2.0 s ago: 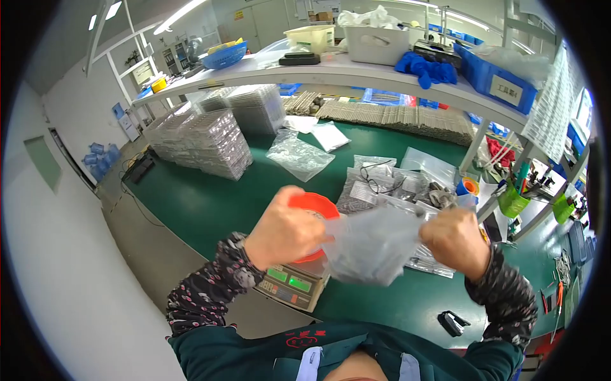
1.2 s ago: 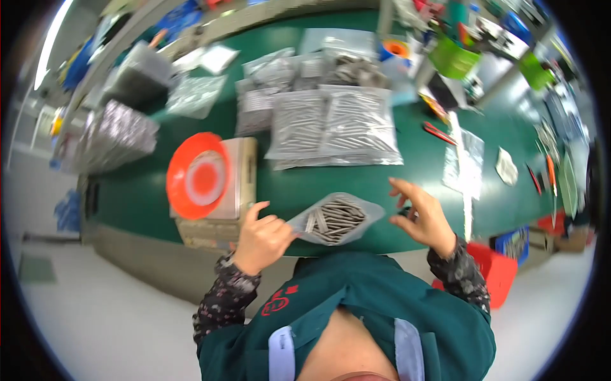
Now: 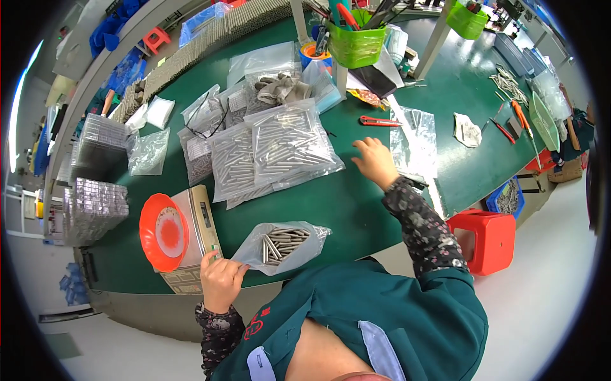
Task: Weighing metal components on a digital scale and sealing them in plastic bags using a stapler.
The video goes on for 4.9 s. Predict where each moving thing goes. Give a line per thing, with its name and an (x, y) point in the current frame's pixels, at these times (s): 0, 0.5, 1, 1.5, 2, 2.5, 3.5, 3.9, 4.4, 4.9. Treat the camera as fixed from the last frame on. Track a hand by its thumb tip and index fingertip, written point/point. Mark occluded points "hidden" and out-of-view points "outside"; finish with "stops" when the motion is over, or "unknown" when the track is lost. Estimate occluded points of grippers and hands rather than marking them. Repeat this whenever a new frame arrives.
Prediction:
clear plastic bag of metal pins: (283, 246) (282, 250) (282, 245) (283, 245) (290, 258) (295, 247) (291, 242) (297, 234) (309, 235) (305, 232)
red utility knife: (380, 122) (380, 122) (399, 121) stops
left hand: (245, 268)/(238, 270) (244, 272)/(238, 274) (246, 267)/(238, 267) (252, 268)/(247, 261) (248, 276)/(242, 277) (249, 267)/(246, 270) (257, 249)/(265, 240) (259, 233)/(257, 234) (273, 224)/(278, 236) (261, 224)/(268, 229)
right hand: (355, 161)/(356, 146) (335, 132)/(334, 130) (354, 129)/(357, 118) (329, 241)/(324, 230) (351, 242)/(349, 240) (346, 257)/(326, 204) (332, 224)/(325, 228) (334, 202)/(330, 202) (330, 208)/(330, 217) (334, 201)/(332, 205)

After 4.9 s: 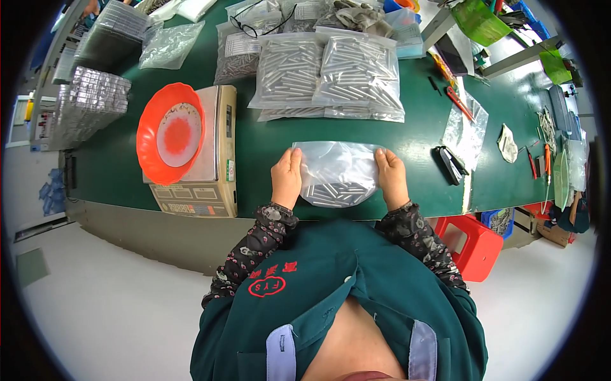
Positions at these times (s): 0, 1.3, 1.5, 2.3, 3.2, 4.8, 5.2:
left hand: (296, 149)/(299, 157) (292, 163)/(296, 175) (288, 160)/(298, 170) (290, 155)/(296, 169) (285, 169)/(293, 174) (289, 173)/(290, 171) (286, 174)/(294, 176)
right hand: (376, 151)/(370, 154) (394, 169)/(389, 177) (390, 162)/(387, 175) (379, 152)/(378, 168) (393, 169)/(392, 166) (395, 177)/(395, 175) (396, 175)/(389, 171)

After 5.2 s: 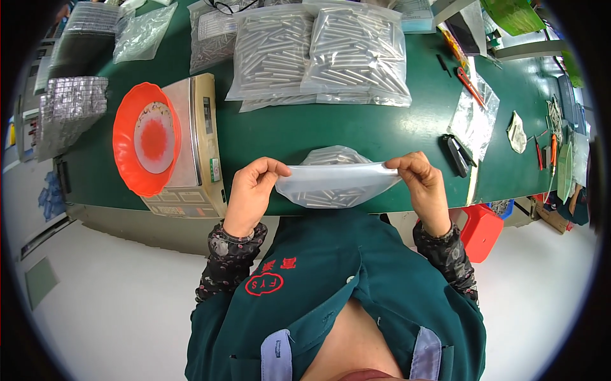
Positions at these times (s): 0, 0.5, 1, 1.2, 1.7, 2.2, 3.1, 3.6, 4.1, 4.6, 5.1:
black stapler: (457, 154) (457, 154) (457, 154) (457, 154) (457, 154) (457, 154) (481, 163) (404, 142) (404, 132) (374, 133) (377, 133)
left hand: (275, 173)/(285, 175) (290, 191)/(290, 171) (284, 180)/(282, 176) (288, 182)/(283, 177) (337, 179)/(334, 166) (338, 180)/(334, 167) (339, 182)/(334, 168) (353, 176)/(350, 161) (353, 174)/(351, 158) (327, 169)/(321, 158) (296, 173)/(291, 164)
right hand: (400, 172)/(391, 168) (394, 182)/(386, 165) (394, 174)/(390, 166) (389, 176)/(385, 169) (385, 171)/(382, 164) (419, 159)/(416, 155) (495, 168)/(485, 141) (393, 129)/(403, 127) (384, 117)/(398, 122) (348, 121)/(369, 126) (351, 117)/(372, 125)

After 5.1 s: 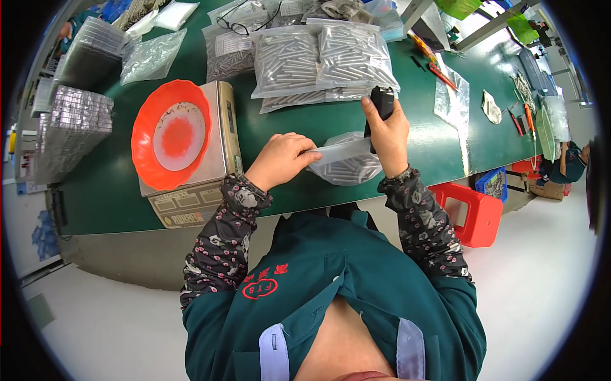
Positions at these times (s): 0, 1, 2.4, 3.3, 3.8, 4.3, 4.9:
clear plastic bag of metal pins: (346, 160) (346, 161) (373, 157) (337, 160) stops
black stapler: (380, 112) (374, 116) (330, 118) (367, 142) (423, 165) (465, 152) (368, 142)
left hand: (319, 158)/(311, 154) (317, 161)/(317, 153) (311, 159)/(304, 157) (332, 181)/(344, 162) (420, 172)/(436, 167) (461, 135)/(465, 121) (291, 109)/(332, 99)
right hand: (360, 99)/(374, 109) (355, 104)/(368, 112) (309, 116)/(329, 119) (386, 108)/(357, 117) (414, 135)/(394, 133) (471, 154)/(449, 168) (484, 105)/(455, 113)

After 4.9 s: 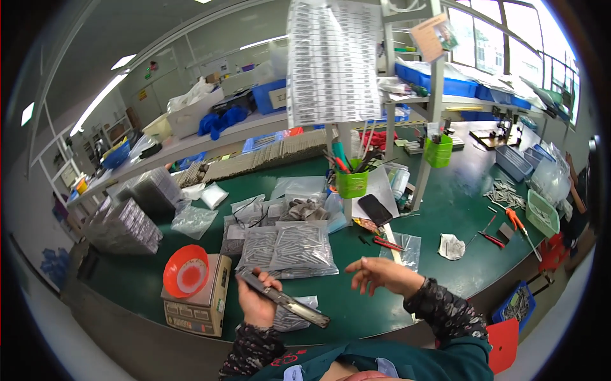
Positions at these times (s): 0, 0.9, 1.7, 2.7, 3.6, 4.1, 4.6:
black stapler: (284, 299) (291, 326) (289, 333) (330, 313) (383, 282) stops
left hand: (236, 274)/(254, 271) (242, 327)/(256, 322) (240, 333)/(255, 329) (287, 287)/(301, 284) (347, 250)/(368, 250) (346, 251)/(366, 253) (344, 253)/(366, 256)
right hand: (363, 259)/(347, 272) (370, 142)/(367, 120) (356, 94)/(348, 92) (400, 266)/(405, 257) (375, 251)/(373, 245) (373, 253)/(370, 249) (382, 253)/(374, 249)

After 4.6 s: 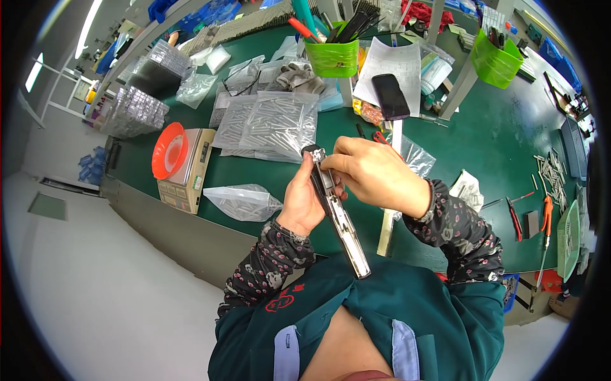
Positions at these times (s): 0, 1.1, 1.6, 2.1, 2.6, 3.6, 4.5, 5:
black stapler: (337, 211) (301, 198) (319, 201) (335, 214) (330, 218) (326, 215) (284, 226) (248, 212)
left hand: (302, 154)/(328, 166) (260, 157)/(287, 161) (273, 154)/(304, 158) (300, 157)/(332, 167) (294, 162)/(325, 170) (282, 164)/(317, 168) (281, 207)/(305, 211) (215, 205)/(230, 201)
right hand: (343, 175)/(330, 166) outside outside (325, 157)/(317, 155) (312, 163)/(306, 159) (342, 178)/(327, 168) (294, 215)/(277, 179) (247, 223)/(242, 197)

